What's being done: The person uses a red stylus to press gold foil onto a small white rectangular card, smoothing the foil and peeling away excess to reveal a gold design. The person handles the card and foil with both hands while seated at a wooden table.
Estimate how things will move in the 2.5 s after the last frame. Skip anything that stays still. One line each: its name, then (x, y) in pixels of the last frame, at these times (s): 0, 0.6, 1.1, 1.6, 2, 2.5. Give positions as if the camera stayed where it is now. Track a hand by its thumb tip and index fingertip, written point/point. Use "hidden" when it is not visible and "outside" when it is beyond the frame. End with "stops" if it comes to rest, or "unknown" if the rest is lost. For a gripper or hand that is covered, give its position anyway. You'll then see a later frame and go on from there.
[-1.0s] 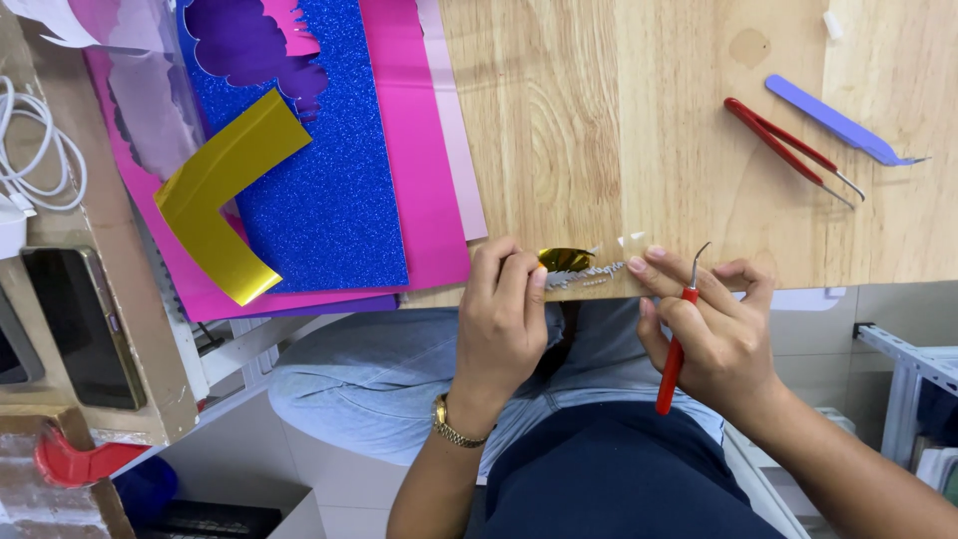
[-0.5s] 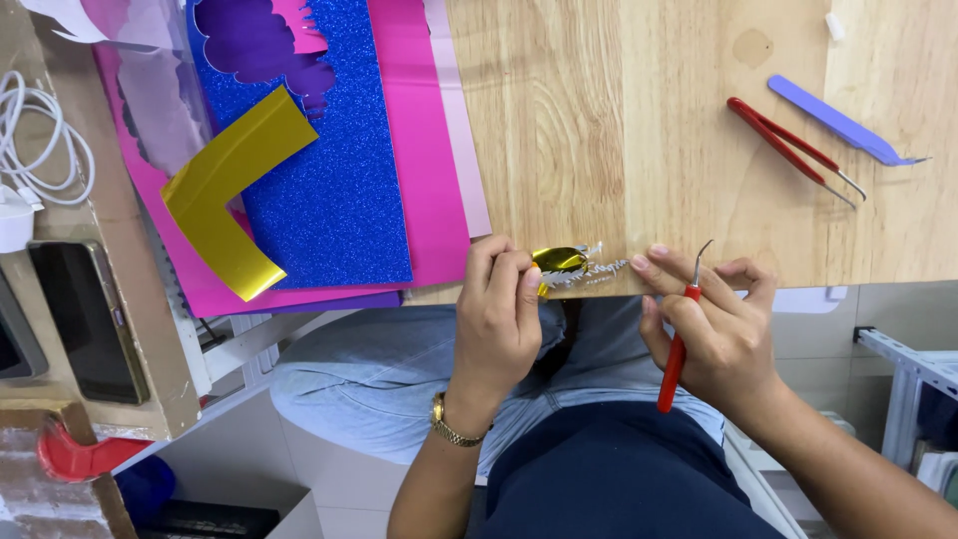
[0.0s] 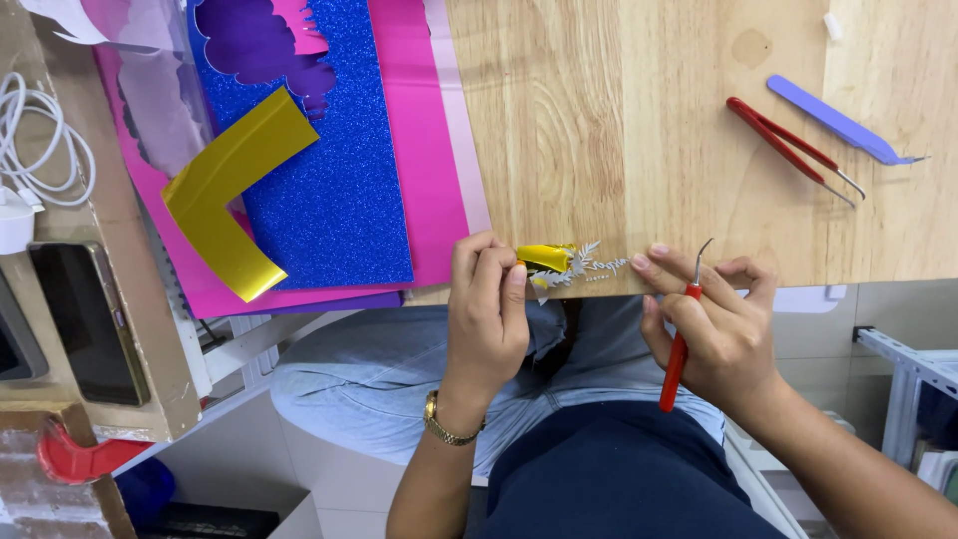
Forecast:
small gold foil piece: (546, 260) (539, 266) (520, 279) (457, 299) (394, 364) (501, 432)
red hooked weeding tool: (678, 341) (679, 341) (677, 341) (680, 338) (674, 314) (592, 428)
clear film with white leaf lettering design: (590, 265) (590, 265) (590, 265) (590, 265) (579, 248) (455, 316)
left hand: (511, 263)/(515, 276) (501, 263)/(506, 281) (473, 275)/(490, 292) (398, 313)/(424, 321) (346, 375)/(378, 364) (445, 460)/(458, 450)
right hand: (651, 288)/(660, 323) (651, 288)/(663, 324) (650, 290)/(663, 325) (647, 288)/(663, 327) (643, 267)/(660, 291) (534, 451)/(569, 409)

